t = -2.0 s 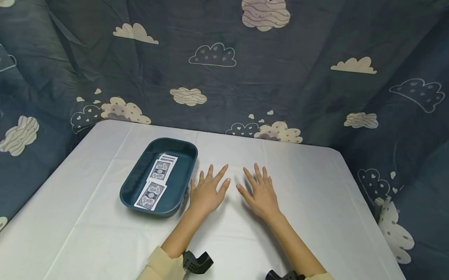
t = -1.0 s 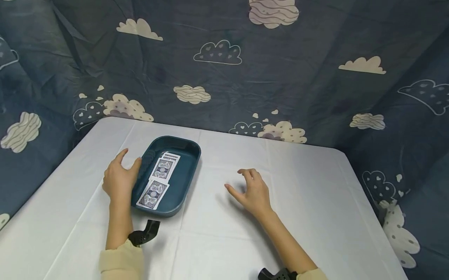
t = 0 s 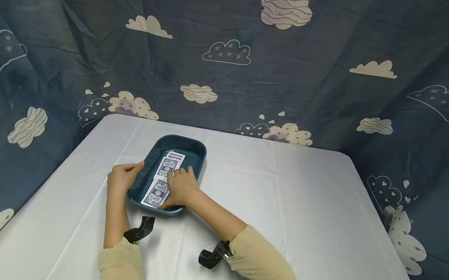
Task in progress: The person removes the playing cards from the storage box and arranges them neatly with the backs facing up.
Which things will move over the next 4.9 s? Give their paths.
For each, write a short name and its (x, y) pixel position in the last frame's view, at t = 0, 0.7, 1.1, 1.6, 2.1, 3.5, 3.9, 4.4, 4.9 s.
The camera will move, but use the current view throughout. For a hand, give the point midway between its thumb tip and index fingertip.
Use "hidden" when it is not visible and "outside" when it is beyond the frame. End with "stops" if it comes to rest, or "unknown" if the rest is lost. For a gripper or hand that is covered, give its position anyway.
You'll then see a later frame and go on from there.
blue-backed playing card: (157, 193) (158, 191) (157, 190) (191, 169) (218, 179) stops
blue-backed playing card: hidden hidden hidden (158, 192) (158, 192) (156, 192) (154, 190) (153, 190) (153, 184)
right hand: (173, 190) (170, 190) (168, 189) (202, 169) (227, 179) (168, 190) (165, 190) (165, 194) (163, 185)

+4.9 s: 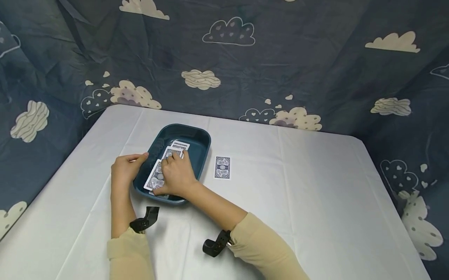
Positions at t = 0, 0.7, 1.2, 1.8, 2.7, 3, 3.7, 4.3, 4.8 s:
blue-backed playing card: (157, 176) (236, 152) (247, 172) stops
blue-backed playing card: hidden (165, 183) (165, 183) (165, 183) (163, 183) (163, 183) (162, 182) (162, 179) (197, 151)
right hand: (168, 177) (242, 153) (250, 168) (248, 169) (173, 179) (174, 181) (170, 181) (167, 178) (204, 151)

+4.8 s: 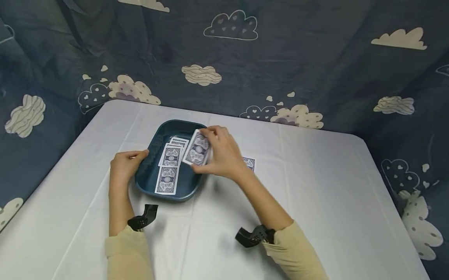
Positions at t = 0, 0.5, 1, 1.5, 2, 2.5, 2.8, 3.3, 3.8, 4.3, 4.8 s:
blue-backed playing card: (197, 149) (272, 168) (272, 172) stops
blue-backed playing card: (167, 180) (167, 180) (167, 180) (167, 180) (166, 180) (164, 181) (164, 181) (175, 162) (278, 151) (295, 174) (295, 175)
right hand: (204, 148) (274, 167) (266, 166) (211, 159) (177, 178) (176, 181) (175, 180) (186, 162) (285, 154) (300, 174) (298, 170)

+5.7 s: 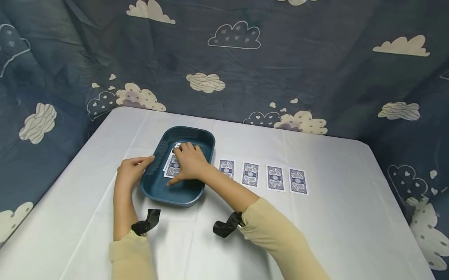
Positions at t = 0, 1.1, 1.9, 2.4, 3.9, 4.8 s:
blue-backed playing card: (174, 166) (169, 169) (171, 153) (270, 160) (320, 184) (320, 184)
right hand: (178, 166) (177, 169) (179, 155) (274, 161) (268, 160) (175, 174)

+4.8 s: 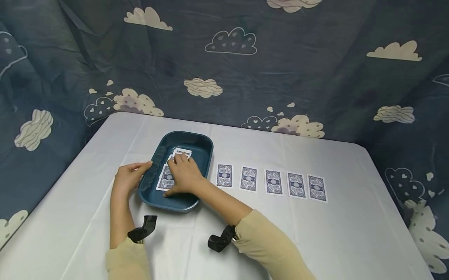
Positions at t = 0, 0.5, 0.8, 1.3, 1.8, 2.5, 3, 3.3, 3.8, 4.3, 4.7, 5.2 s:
blue-backed playing card: (168, 177) (167, 183) (167, 183) (166, 167) (233, 153) (342, 192) stops
right hand: (173, 178) (177, 183) (177, 184) (174, 167) (241, 154) (346, 192) (332, 176) (277, 154) (193, 160) (176, 170) (177, 173) (175, 167)

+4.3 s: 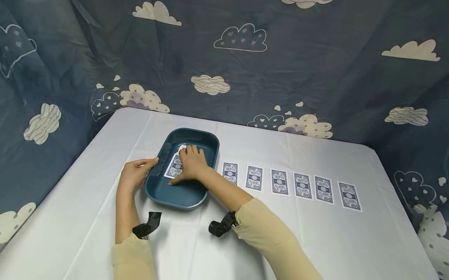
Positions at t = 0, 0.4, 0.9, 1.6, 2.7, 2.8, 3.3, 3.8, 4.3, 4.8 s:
blue-backed playing card: (175, 166) (175, 171) (173, 164) (175, 171) (175, 171) (175, 171) (175, 170) (174, 168) (172, 167) (194, 146)
right hand: (182, 168) (183, 171) (181, 164) (182, 169) (185, 170) (185, 171) (185, 170) (184, 169) (180, 165) (202, 147)

